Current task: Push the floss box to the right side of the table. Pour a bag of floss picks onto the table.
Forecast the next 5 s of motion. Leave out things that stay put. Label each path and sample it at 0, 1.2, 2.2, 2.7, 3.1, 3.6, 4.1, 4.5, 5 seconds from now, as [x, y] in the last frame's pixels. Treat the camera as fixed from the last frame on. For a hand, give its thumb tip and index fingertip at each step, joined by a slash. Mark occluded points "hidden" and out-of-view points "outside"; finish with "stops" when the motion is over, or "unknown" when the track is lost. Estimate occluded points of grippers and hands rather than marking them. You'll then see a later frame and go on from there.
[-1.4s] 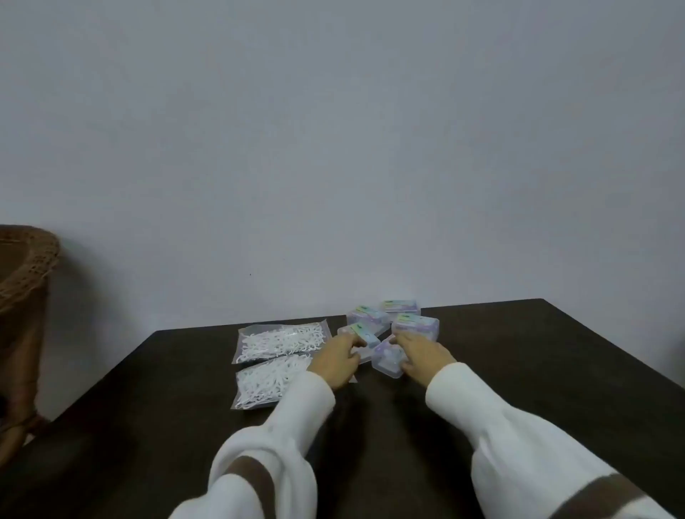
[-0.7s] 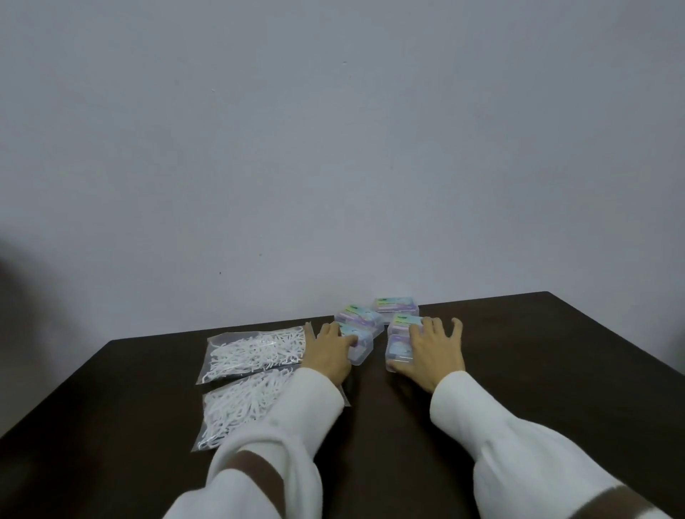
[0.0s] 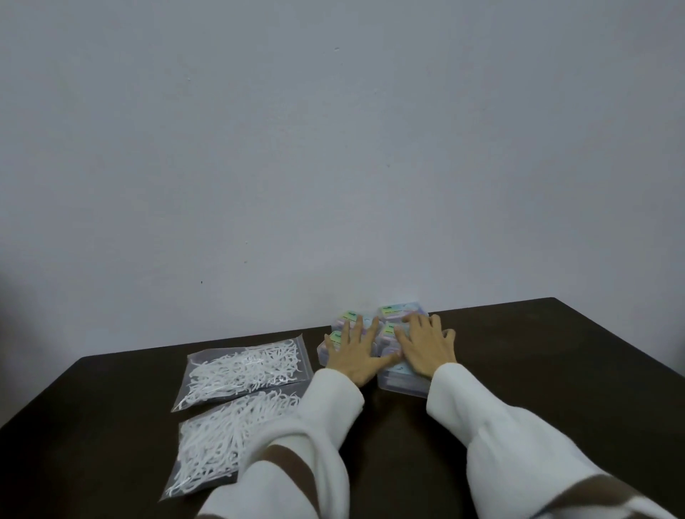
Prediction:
clear plastic floss box: [333, 346] [383, 351] [458, 319] [473, 307] [478, 303] stops
clear plastic floss box: [404, 378] [415, 396] [500, 370] [510, 351] [515, 345] [524, 335] [512, 346] stops
clear plastic floss box: [354, 323] [403, 338] [499, 320] [508, 306] [513, 302] stops
clear plastic floss box: [394, 337] [444, 370] [526, 353] [538, 337] [544, 335] [550, 334] stops
clear plastic floss box: [401, 314] [438, 330] [559, 329] [566, 313] [567, 309] [567, 315] stops
zip bag of white floss picks: [230, 439] [230, 439] [230, 439] [230, 439] [230, 439] [230, 439] [230, 439] [279, 408] [255, 416]
zip bag of white floss picks: [244, 371] [244, 371] [244, 371] [244, 371] [244, 371] [244, 371] [244, 371] [246, 366] [218, 374]
left hand: [398, 352]/[376, 315] [409, 359]/[389, 320] [491, 345]/[476, 320] [501, 327]/[485, 306] [505, 322]/[489, 303] [469, 334]/[464, 310] [350, 362]/[354, 337] [267, 390]/[261, 364] [231, 401]/[228, 376]
right hand: [397, 326]/[403, 312] [432, 356]/[424, 327] [516, 357]/[515, 321] [522, 335]/[522, 304] [527, 333]/[523, 305] [484, 322]/[478, 307] [370, 369]/[367, 346] [296, 393]/[291, 369] [265, 404]/[261, 380]

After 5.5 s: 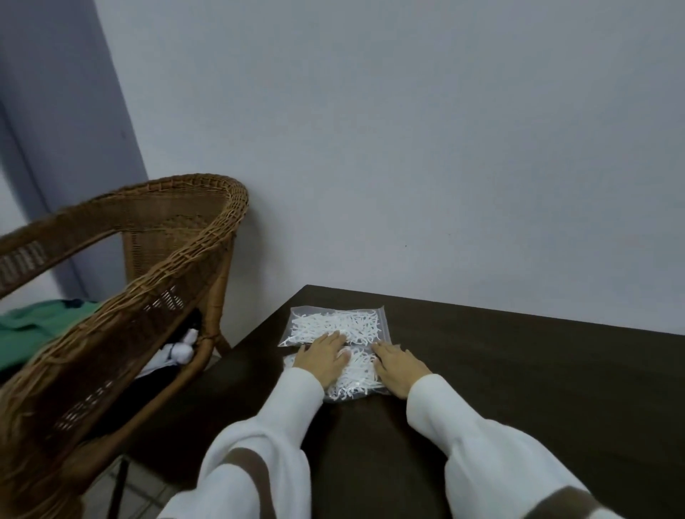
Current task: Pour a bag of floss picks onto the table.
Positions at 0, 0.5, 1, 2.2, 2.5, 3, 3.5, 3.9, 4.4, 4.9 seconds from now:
zip bag of white floss picks: [351, 373] [355, 378] [418, 355] [486, 338] [489, 338] [492, 339] [491, 340] [485, 342] stops
left hand: [349, 349]/[348, 328] [358, 356]/[359, 353] [418, 331]/[422, 331] [542, 366]/[535, 348] [535, 361]/[540, 357] [540, 358]/[538, 355] [525, 359]/[522, 367] [534, 360]/[528, 380] [535, 366]/[521, 380] [532, 371]/[522, 384]
right hand: [375, 357]/[370, 337] [379, 366]/[380, 340] [444, 348]/[467, 302] [536, 349]/[515, 338] [531, 359]/[542, 340] [536, 360]/[537, 356] [531, 361]/[526, 366] [529, 359]/[523, 376] [528, 368]/[529, 391] [528, 370]/[532, 394]

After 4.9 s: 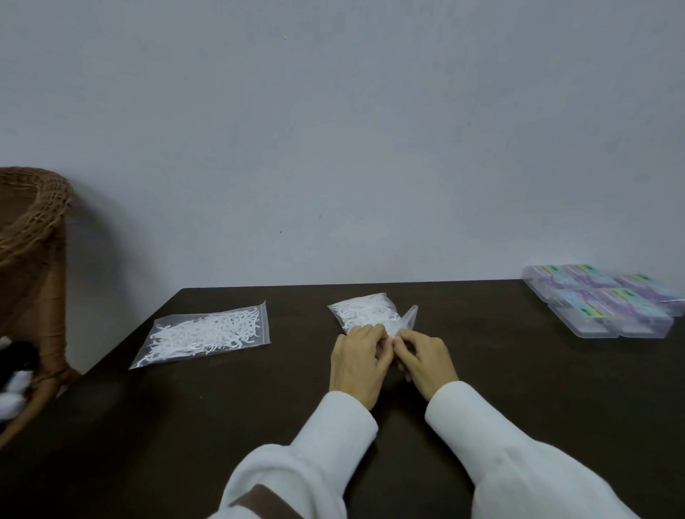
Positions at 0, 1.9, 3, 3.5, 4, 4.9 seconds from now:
zip bag of white floss picks: [370, 315] [387, 328] [376, 336] [370, 330] [364, 326] [333, 312]
left hand: [390, 338]/[384, 351] [393, 345]/[360, 298] [373, 345]/[348, 307] [363, 336]/[350, 300] [353, 336]/[343, 299] [328, 326]/[312, 293]
right hand: [391, 337]/[395, 357] [434, 313]/[416, 309] [401, 345]/[398, 322] [386, 352]/[394, 330] [399, 340]/[401, 327] [410, 323]/[401, 319]

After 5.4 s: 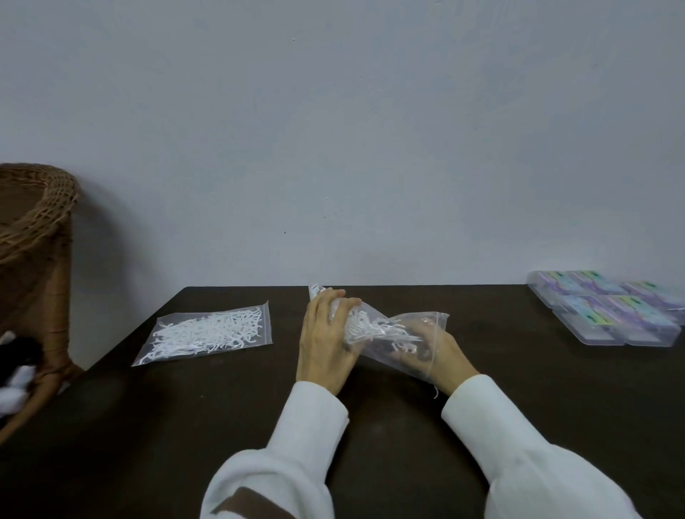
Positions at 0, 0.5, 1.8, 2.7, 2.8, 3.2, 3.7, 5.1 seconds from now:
zip bag of white floss picks: [354, 323] [371, 332] [326, 309] [364, 326] [364, 321] [376, 328] [378, 327] [323, 306]
bunch of loose white floss picks: [422, 387] [422, 387] [422, 387] [422, 387] [422, 387] [422, 387] [422, 387] [422, 368]

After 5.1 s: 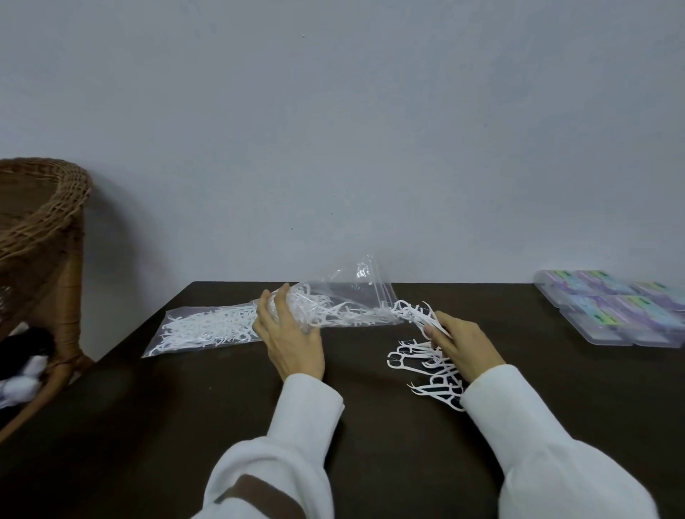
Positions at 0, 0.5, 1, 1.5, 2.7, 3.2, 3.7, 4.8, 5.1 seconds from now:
zip bag of white floss picks: [330, 302] [323, 297] [337, 300] [342, 303] [376, 306] [334, 297] [354, 297] [383, 312] [386, 310]
bunch of loose white floss picks: [428, 364] [427, 363] [415, 353] [416, 350] [427, 343] [426, 346] [437, 372] stops
left hand: [308, 328]/[289, 284] [304, 324]/[277, 285] [314, 328]/[293, 284] [320, 328]/[299, 284] [355, 328]/[345, 283] [316, 315]/[294, 279] [334, 319]/[313, 279] [350, 330]/[338, 288] [354, 324]/[340, 270]
right hand: [424, 325]/[428, 333] [428, 351]/[425, 328] [420, 356]/[414, 334] [431, 312]/[423, 305] [435, 334]/[437, 342] [438, 345]/[435, 341] [433, 316]/[426, 309] [418, 338]/[409, 312] [409, 333]/[404, 314]

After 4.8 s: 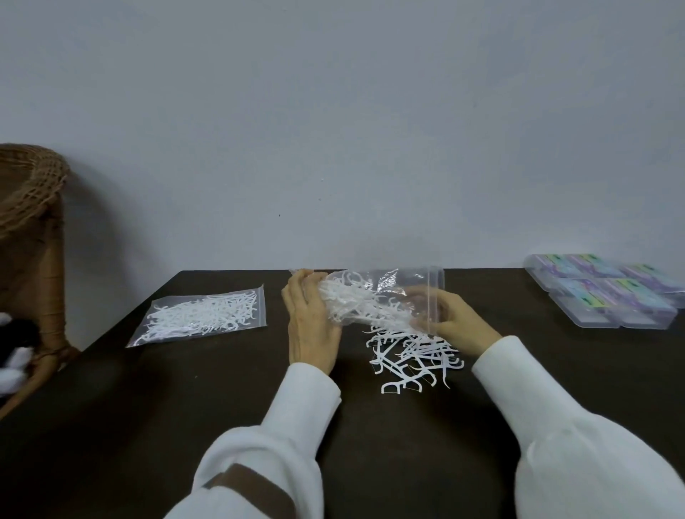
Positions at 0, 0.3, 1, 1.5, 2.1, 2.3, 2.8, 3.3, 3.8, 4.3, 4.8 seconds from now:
zip bag of white floss picks: [369, 297] [373, 296] [383, 306] [385, 308] [344, 289] [324, 282] [317, 278] [359, 289] [378, 300] [384, 311] [391, 317]
bunch of loose white floss picks: [414, 355] [414, 355] [414, 355] [414, 355] [414, 355] [414, 355] [407, 345] [402, 363] stops
left hand: [337, 317]/[324, 274] [341, 310]/[325, 255] [340, 328]/[353, 263] [341, 326]/[357, 267] [317, 312]/[304, 263] [300, 306]/[280, 264] [299, 301]/[273, 266] [343, 312]/[314, 261] [324, 322]/[340, 259] [339, 326]/[352, 263] [348, 328]/[365, 268]
right hand: [405, 324]/[395, 297] [395, 318]/[390, 300] [384, 335]/[383, 320] [386, 335]/[382, 338] [412, 303]/[403, 311] [423, 295]/[422, 313] [418, 330]/[414, 316] [425, 290]/[432, 280] [384, 321]/[383, 289] [380, 343]/[387, 316] [382, 318]/[381, 322]

